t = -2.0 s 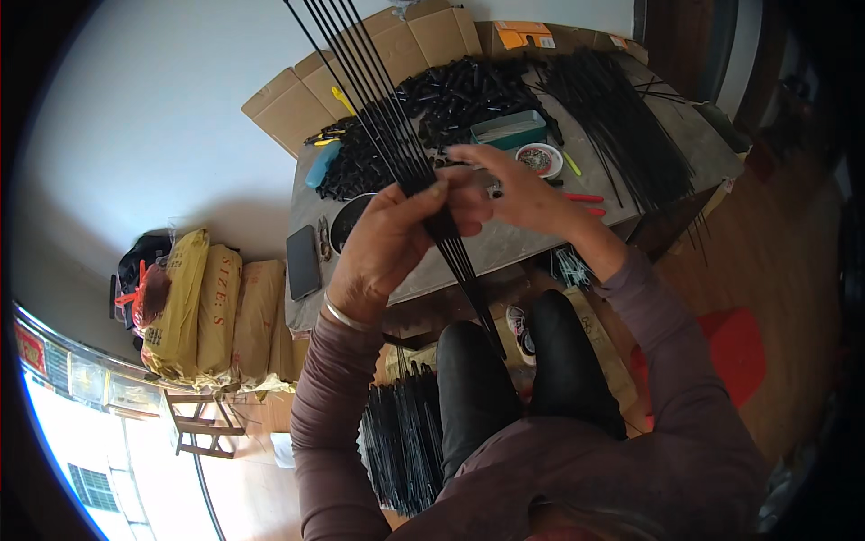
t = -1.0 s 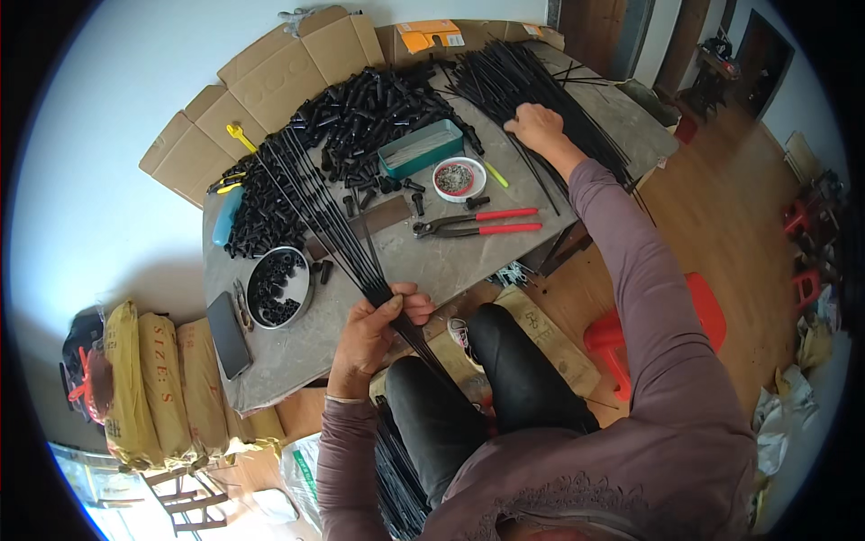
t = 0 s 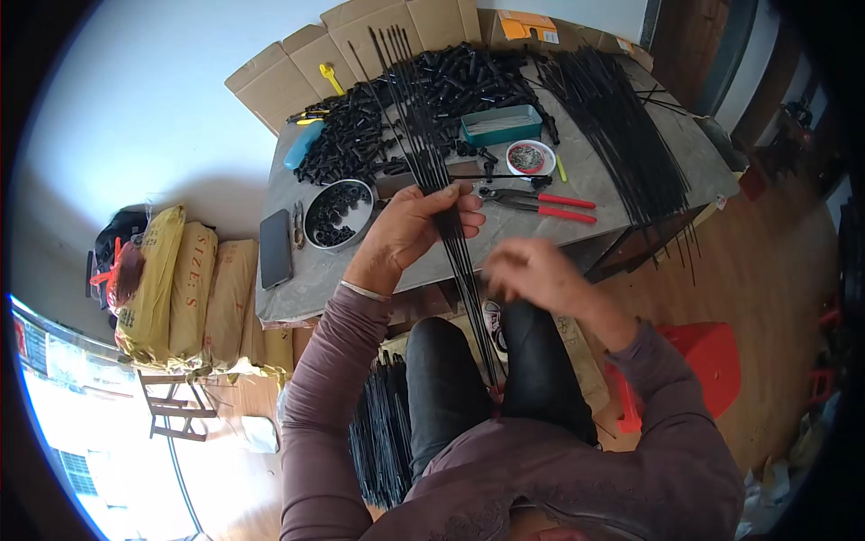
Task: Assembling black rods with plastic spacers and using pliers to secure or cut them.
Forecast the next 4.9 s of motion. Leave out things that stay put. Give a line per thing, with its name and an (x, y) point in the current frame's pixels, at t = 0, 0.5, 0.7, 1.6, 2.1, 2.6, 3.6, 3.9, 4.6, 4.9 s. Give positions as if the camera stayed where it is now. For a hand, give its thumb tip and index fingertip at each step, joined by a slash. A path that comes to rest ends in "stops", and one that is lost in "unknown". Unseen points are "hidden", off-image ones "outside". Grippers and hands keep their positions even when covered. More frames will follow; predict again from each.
bundle of black rods: (441, 203) (421, 223) (438, 235) (432, 231) (421, 233) (431, 231) (422, 222) (422, 226) (421, 231) (422, 235)
single black rod: (473, 177) (461, 180) (458, 187) (452, 218) hidden hidden hidden hidden hidden hidden
left hand: (448, 185)/(468, 188) (433, 219)/(449, 214) (454, 239)/(466, 235) (462, 245)/(474, 236) (461, 288)/(448, 227) (407, 240)/(399, 171) (417, 194)/(429, 184) (421, 190)/(435, 183) stops
right hand: (495, 270)/(494, 257) (510, 146)/(505, 138) (462, 113)/(436, 87) (385, 148)/(364, 157) (396, 227)/(387, 238) (415, 237)/(406, 242) (507, 124)/(509, 120) (473, 98)/(470, 96) (456, 176)/(439, 167) (454, 178)/(436, 168)

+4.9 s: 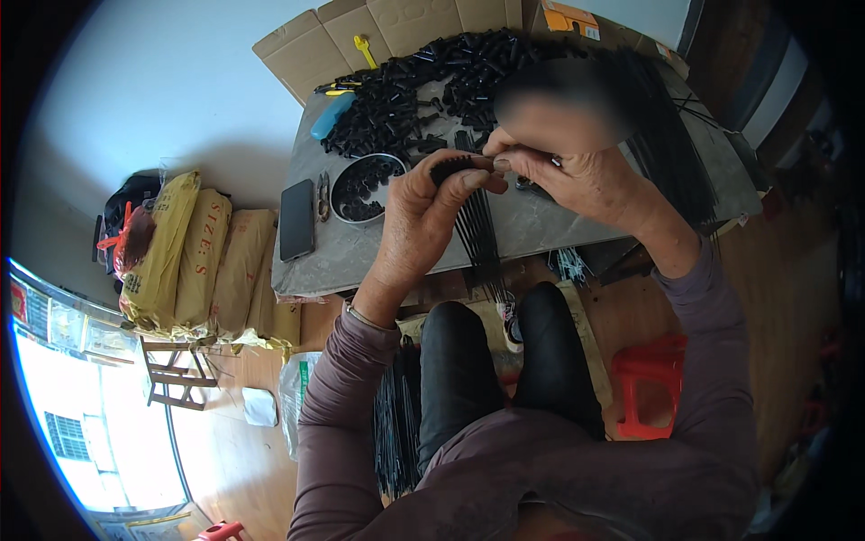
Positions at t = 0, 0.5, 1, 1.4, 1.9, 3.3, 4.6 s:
bundle of black rods: (472, 216) (482, 222) (479, 225) (485, 231) (500, 232) (507, 248) (490, 257)
thin metal wire: (492, 162) (485, 162) (476, 154) (497, 121) (513, 97) hidden (497, 220)
thin metal wire: hidden hidden hidden hidden hidden (543, 106) (482, 148)
left hand: (482, 174)/(490, 166) (507, 198)/(502, 178) (508, 214)/(497, 194) (508, 263)/(501, 213) (513, 266)/(487, 191) (521, 278)/(495, 201) (512, 289)/(495, 216)
right hand: (509, 161)/(494, 149) (494, 167)/(506, 148) (463, 170)/(471, 148) (452, 151)/(452, 144) (466, 147)/(460, 139) (539, 100)/(543, 97) (486, 145)/(484, 144)

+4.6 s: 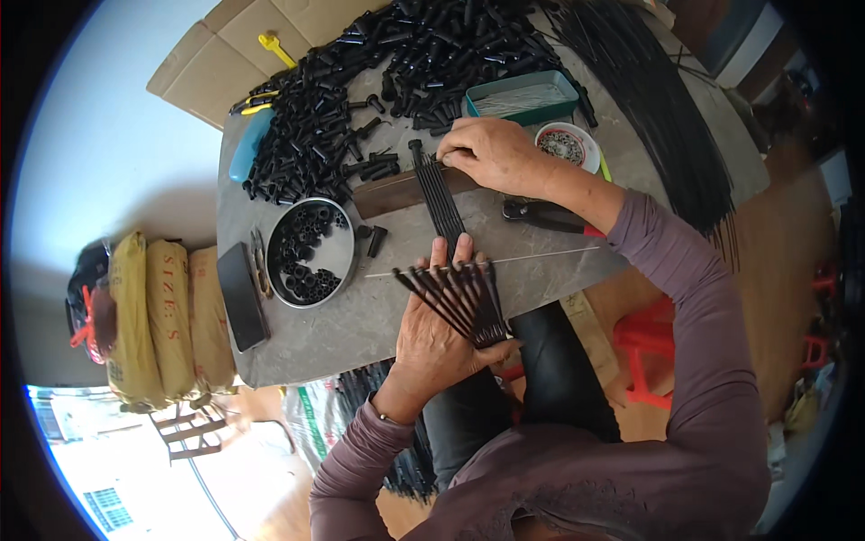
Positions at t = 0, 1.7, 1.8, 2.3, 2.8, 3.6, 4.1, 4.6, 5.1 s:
bundle of black rods: (480, 314) hidden hidden (476, 316) (481, 333) (488, 334) hidden hidden hidden
thin metal wire: (481, 262) hidden hidden (480, 270) (492, 301) (512, 306) hidden hidden hidden
thin metal wire: (446, 160) (439, 155) (439, 155) (434, 162) (441, 173) (437, 177) hidden hidden hidden
thin metal wire: hidden hidden hidden hidden (511, 95) (450, 163) (445, 163) (434, 166) (424, 169)
right hand: (451, 155)/(448, 152) (439, 149)/(438, 141) (438, 149)/(437, 141) (448, 156)/(451, 154) (522, 95)/(525, 94) (467, 154)/(462, 156) (460, 153)/(456, 156) (457, 153)/(457, 151) (454, 155)/(451, 146)

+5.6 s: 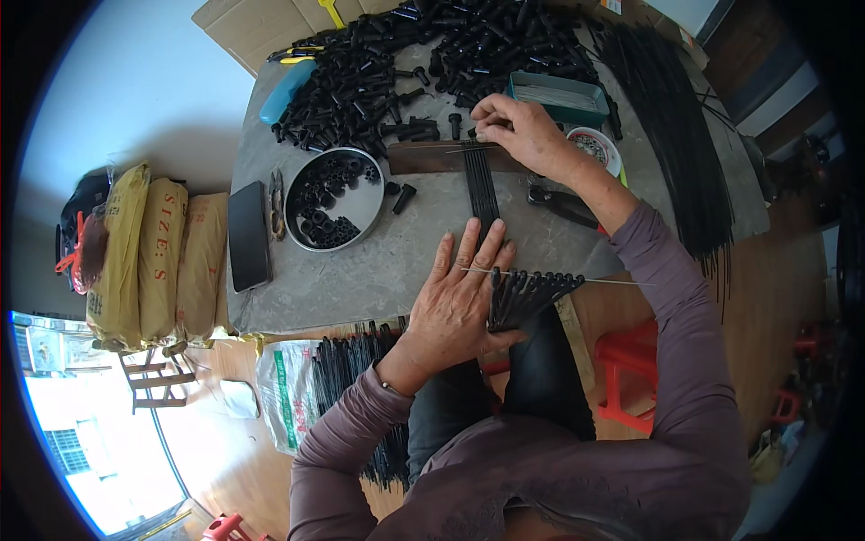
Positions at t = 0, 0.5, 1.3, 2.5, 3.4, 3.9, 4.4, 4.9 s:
bundle of black rods: (512, 306) (469, 324) (357, 364) (507, 268) (551, 407) (521, 424) (524, 428) (517, 413)
thin metal wire: (472, 149) hidden hidden hidden hidden (514, 352) (521, 358) (534, 355)
thin metal wire: (462, 143) hidden hidden hidden hidden (516, 343) (519, 347) (535, 347)
right hand: (483, 132)/(480, 119) (485, 127)/(479, 113) (461, 419)/(455, 410) (507, 366)/(518, 344) (625, 318)/(569, 299) (607, 331)/(582, 308) (557, 340)/(561, 337) (511, 398)/(496, 385)

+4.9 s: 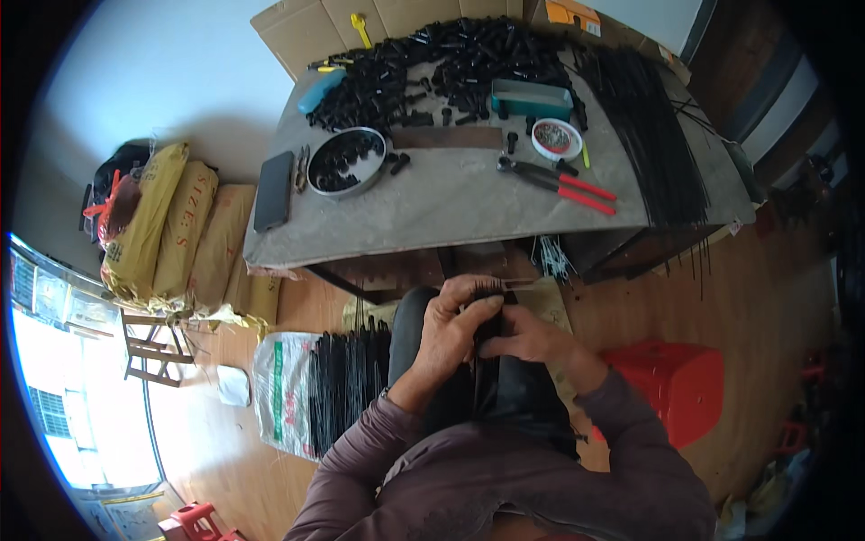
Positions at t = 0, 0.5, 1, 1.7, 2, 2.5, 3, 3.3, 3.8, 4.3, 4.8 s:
bundle of black rods: (485, 354) (487, 319) (493, 302) (490, 333) (482, 361) (473, 391) (475, 383) stops
thin metal wire: (500, 291) (500, 272) (501, 276) (502, 280) (490, 288) (466, 304) (472, 299) stops
thin metal wire: (500, 283) (500, 264) (500, 267) (501, 271) (490, 279) (467, 294) (473, 289) stops
black plastic spacer: hidden hidden (424, 67) (447, 118) (419, 227) (416, 279) (418, 270) (426, 267) (418, 266) (412, 261) (412, 260)
black plastic spacer: hidden hidden hidden hidden hidden (443, 300) (456, 293) (458, 292) (459, 292) (458, 286) (455, 285)
left hand: (488, 301)/(497, 288) (429, 75)/(424, 80) (437, 61)/(435, 65) (464, 107)/(458, 118) (452, 237)/(462, 250) (438, 275)/(453, 266) (445, 272)/(456, 257) (451, 272)/(458, 260) (448, 270)/(455, 257) (446, 268)/(451, 254) (443, 262)/(448, 256)
right hand: (480, 340)/(467, 327) (477, 294)/(463, 292) (482, 282)/(467, 280) (486, 297)/(468, 298) (480, 302)/(464, 300) (463, 325)/(454, 325) (467, 318)/(454, 320) (467, 316)/(454, 318) (470, 317)/(459, 316) stops

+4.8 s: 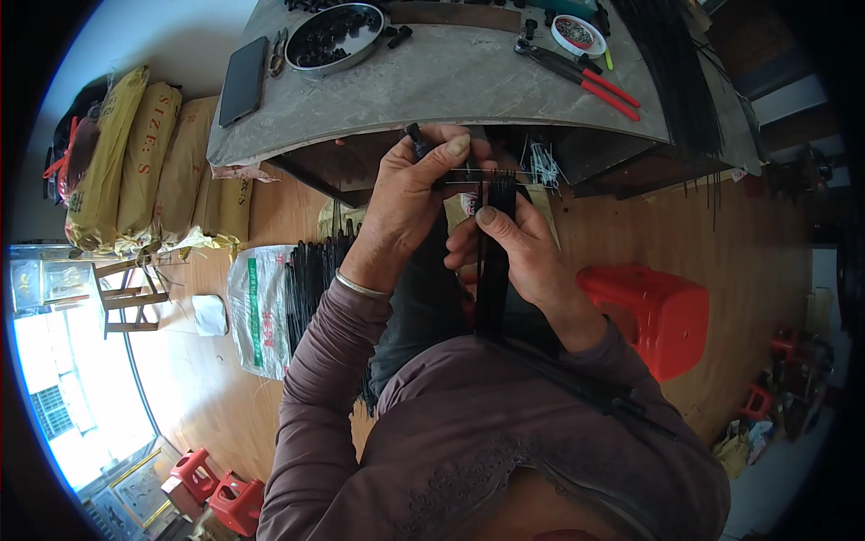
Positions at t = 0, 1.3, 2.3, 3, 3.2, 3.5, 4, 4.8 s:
bundle of black rods: (492, 284) (489, 283) (492, 288) (488, 285) (484, 249) (467, 241) (480, 249) (478, 267)
thin metal wire: (491, 170) (487, 171) (490, 176) (490, 171) (495, 166) (488, 166) (491, 172) (474, 178)
black plastic spacer: (418, 138) (419, 138) (408, 134) (411, 135) (400, 139) (397, 176) (415, 177) (428, 185)
black plastic spacer: (470, 170) (472, 174) (460, 173) (456, 179) (452, 170) (446, 159) (455, 163) (455, 174)
left hand: (458, 141)/(462, 136) (464, 144)/(464, 140) (455, 143)/(457, 138) (456, 146)/(458, 143) (441, 136)/(455, 130) (446, 183)/(442, 170) (463, 186)/(460, 171) (462, 192)/(463, 176)
right hand: (488, 204)/(468, 202) (483, 204)/(468, 203) (486, 208)/(465, 194) (469, 212)/(463, 192) (472, 208)/(464, 190) (464, 213)/(455, 193) (464, 217)/(466, 205) (466, 224)/(450, 237)

